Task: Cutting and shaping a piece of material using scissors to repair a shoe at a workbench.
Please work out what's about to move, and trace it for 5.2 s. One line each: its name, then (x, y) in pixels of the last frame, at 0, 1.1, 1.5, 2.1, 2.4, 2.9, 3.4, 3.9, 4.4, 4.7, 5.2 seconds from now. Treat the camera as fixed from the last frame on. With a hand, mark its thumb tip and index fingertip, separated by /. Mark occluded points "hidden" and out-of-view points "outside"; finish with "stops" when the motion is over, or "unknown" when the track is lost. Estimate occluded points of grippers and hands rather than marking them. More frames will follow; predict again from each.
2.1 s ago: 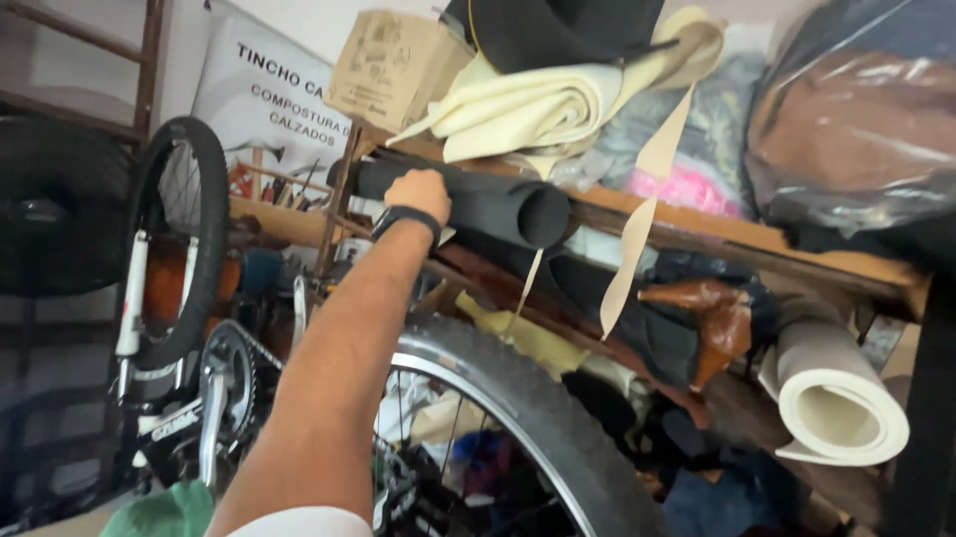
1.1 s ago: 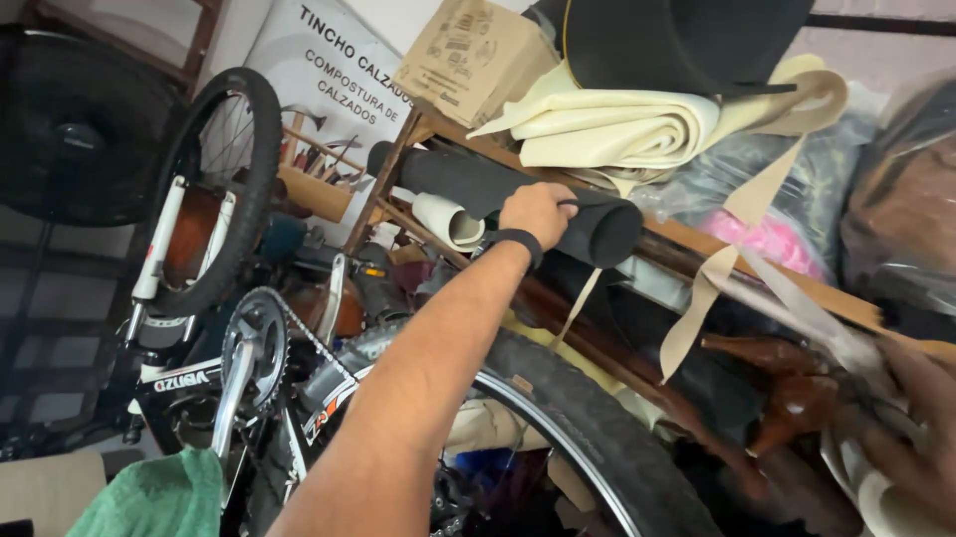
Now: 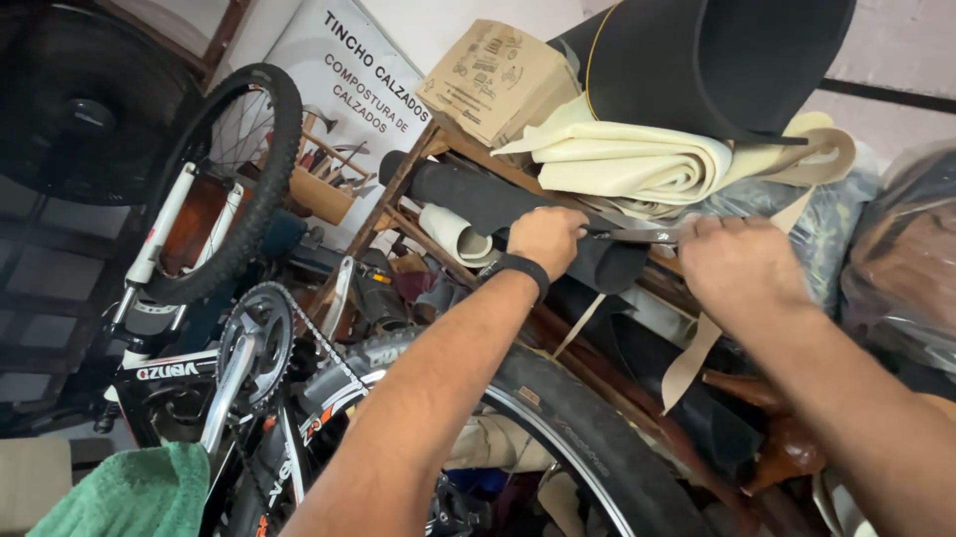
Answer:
large metal scissors: (657, 236) (615, 225) (604, 232) (594, 227) (575, 220) (570, 223) (544, 218) (541, 229) (533, 231) (542, 223) (519, 230)
piece of black sheet material: hidden hidden (548, 206) (538, 203) (540, 204) (497, 196) (485, 197) (473, 197) (455, 198) (448, 200) (471, 204)
left hand: (578, 230)/(585, 231) (562, 216)/(570, 217) (533, 199)/(541, 196) (521, 199)/(529, 197) (526, 198)/(531, 194) (477, 189)/(482, 187) (466, 190)/(471, 188) (450, 189)/(456, 187) (424, 197)/(434, 206) (417, 200)/(423, 207) (448, 189)/(461, 198)
right hand: (710, 256)/(705, 246) (651, 237)/(645, 225) (665, 248)/(649, 257) (647, 246)/(636, 236) (620, 230)/(614, 230) (616, 230)/(611, 225) (579, 255)/(560, 204) (582, 252)/(582, 238) (568, 273)/(569, 248) (565, 270)/(579, 238) (553, 273)/(552, 228)

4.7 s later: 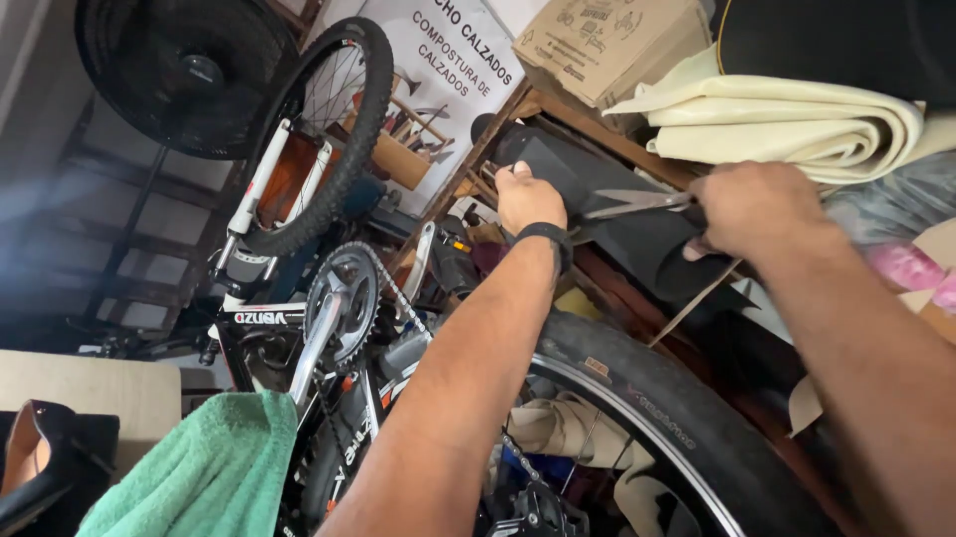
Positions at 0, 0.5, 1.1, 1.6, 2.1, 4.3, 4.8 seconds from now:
large metal scissors: (665, 201) (633, 208) (619, 217) (630, 229) (634, 230) hidden hidden
piece of black sheet material: (548, 169) (573, 175) (558, 174) (528, 171) (537, 170) hidden hidden
left hand: (515, 166)/(519, 174) (550, 155)/(562, 167) (530, 159)/(532, 159) (499, 163)/(495, 169) (558, 188)/(526, 188) unknown
right hand: (689, 259)/(710, 222) (671, 261)/(674, 207) (653, 259)/(668, 230) (666, 265)/(681, 250) (675, 270)/(698, 241) unknown

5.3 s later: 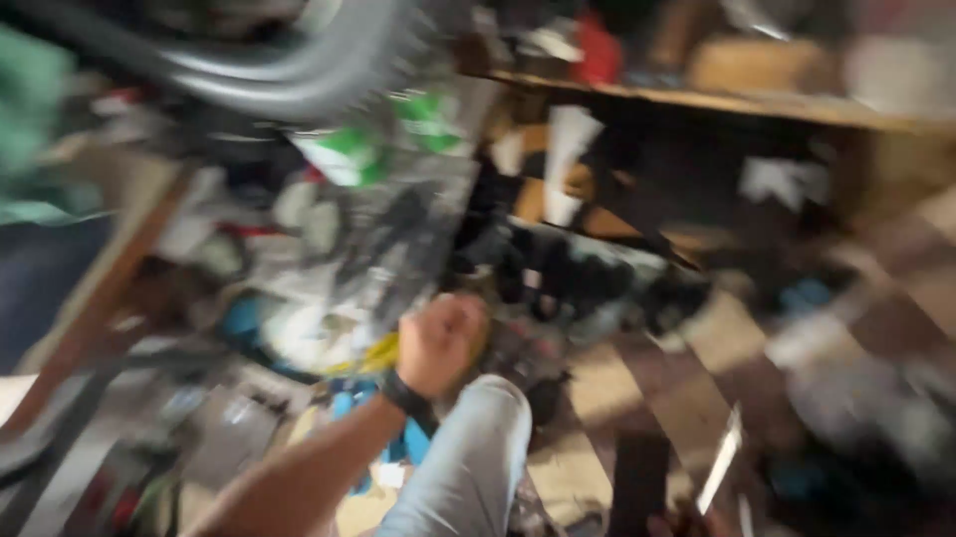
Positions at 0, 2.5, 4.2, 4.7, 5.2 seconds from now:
large metal scissors: (720, 470) hidden outside stops
piece of black sheet material: (639, 480) outside hidden hidden hidden
left hand: (473, 323)/(479, 319) outside unknown

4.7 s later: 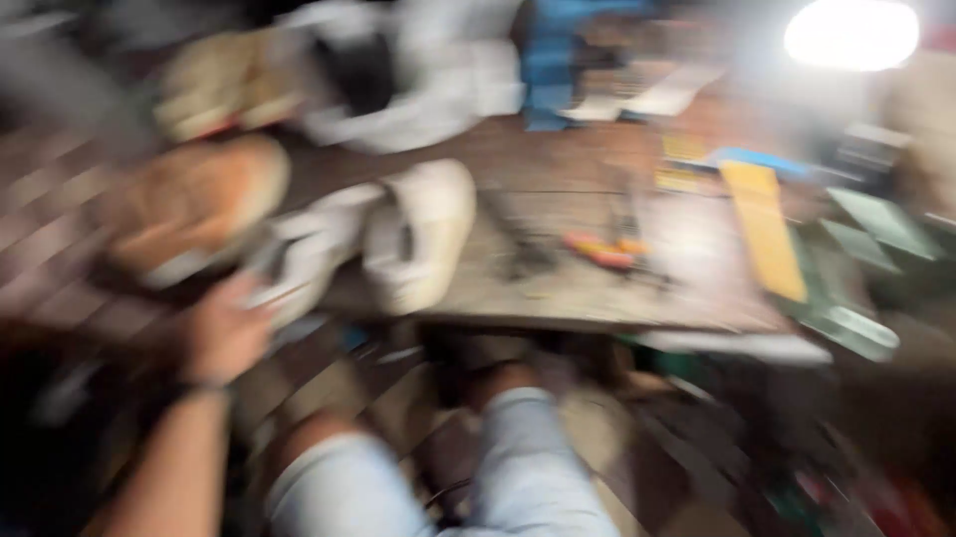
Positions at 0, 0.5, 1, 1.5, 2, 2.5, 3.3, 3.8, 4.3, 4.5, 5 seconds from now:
large metal scissors: (518, 239) (518, 239) (518, 239) (518, 239) (518, 239) (518, 239) (518, 239) (518, 239) (512, 222) (518, 244) (536, 434)
piece of black sheet material: hidden hidden hidden hidden (437, 394) (513, 370) (482, 354) (490, 361) (467, 348) (455, 348) (441, 312)
white half-round heel patch: outside (583, 366) (233, 312) (300, 319) (448, 445) (568, 360) (481, 364) (459, 360) (427, 347) (417, 350) (405, 320)
white sneaker with gold swoosh: (306, 254) (296, 255) (302, 256) (301, 241) (287, 245) stops
left hand: (270, 313)/(251, 293) (265, 326)/(197, 276) (248, 338)/(216, 293) (249, 299)/(208, 267) (406, 356)/(425, 318) (460, 357)/(470, 340) (457, 364)/(457, 335) (456, 361)/(455, 332) (415, 346)/(417, 331) (410, 353)/(420, 333) (400, 323)/(399, 300)

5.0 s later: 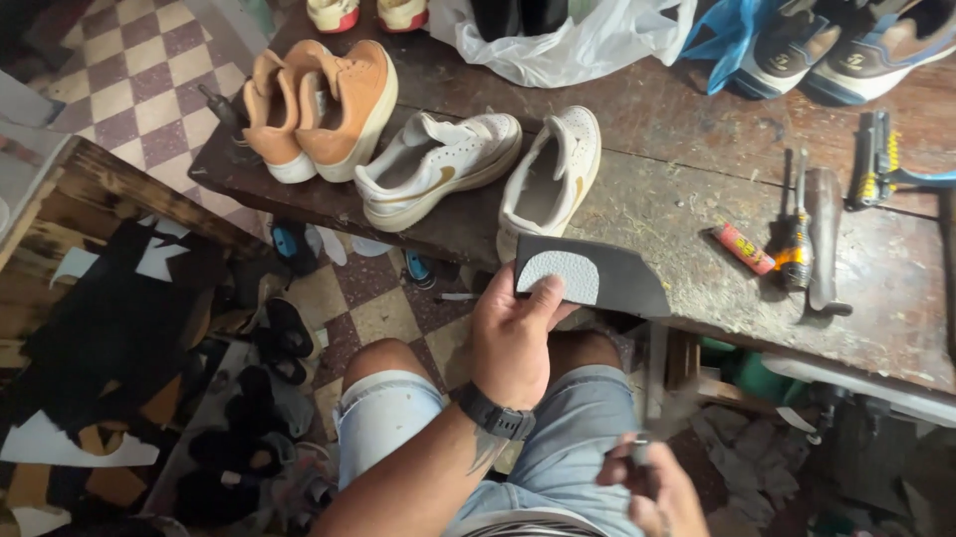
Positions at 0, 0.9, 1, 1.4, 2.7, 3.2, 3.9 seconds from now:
large metal scissors: (647, 418) (646, 337) (648, 336) (658, 328) (666, 319) (676, 306) (679, 297)
piece of black sheet material: (600, 276) (652, 279) (653, 277) (653, 268) (654, 267) (661, 245) (679, 241)
white half-round heel patch: (559, 276) (619, 279) (622, 276) (624, 270) (627, 265) (636, 240) (660, 250)
left hand: (557, 278)/(552, 253) (606, 278)/(608, 290) (609, 273)/(610, 286) (615, 268)/(623, 257) (622, 254)/(624, 254) (626, 222)/(619, 196) (663, 237)/(654, 210)
right hand: (635, 499)/(615, 450) (616, 399)/(612, 381) (617, 394)/(618, 382) (623, 387)/(634, 387) (645, 364)/(652, 374) (654, 360)/(653, 354) (661, 349)/(665, 348)

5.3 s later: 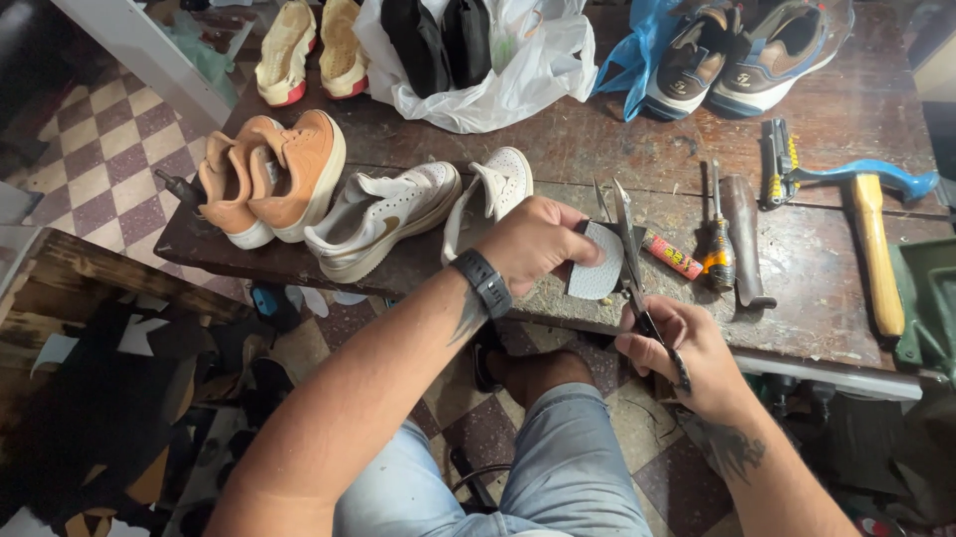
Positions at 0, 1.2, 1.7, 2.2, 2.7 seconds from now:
large metal scissors: (636, 291) (610, 221) (575, 207) (607, 281) (566, 332)
piece of black sheet material: (605, 257) (563, 174) (502, 301) (517, 304) (527, 307)
white half-round heel patch: (596, 263) (566, 176) (504, 303) (520, 310) (530, 313)
left hand: (600, 254)/(602, 239) (566, 185)/(566, 168) (506, 299)/(496, 275) (523, 300)/(523, 281) (534, 301)/(538, 288)
right hand: (613, 347)/(613, 334) (563, 272)/(601, 252) (568, 256)/(589, 230) (569, 333)/(573, 312) (541, 398)/(540, 376)

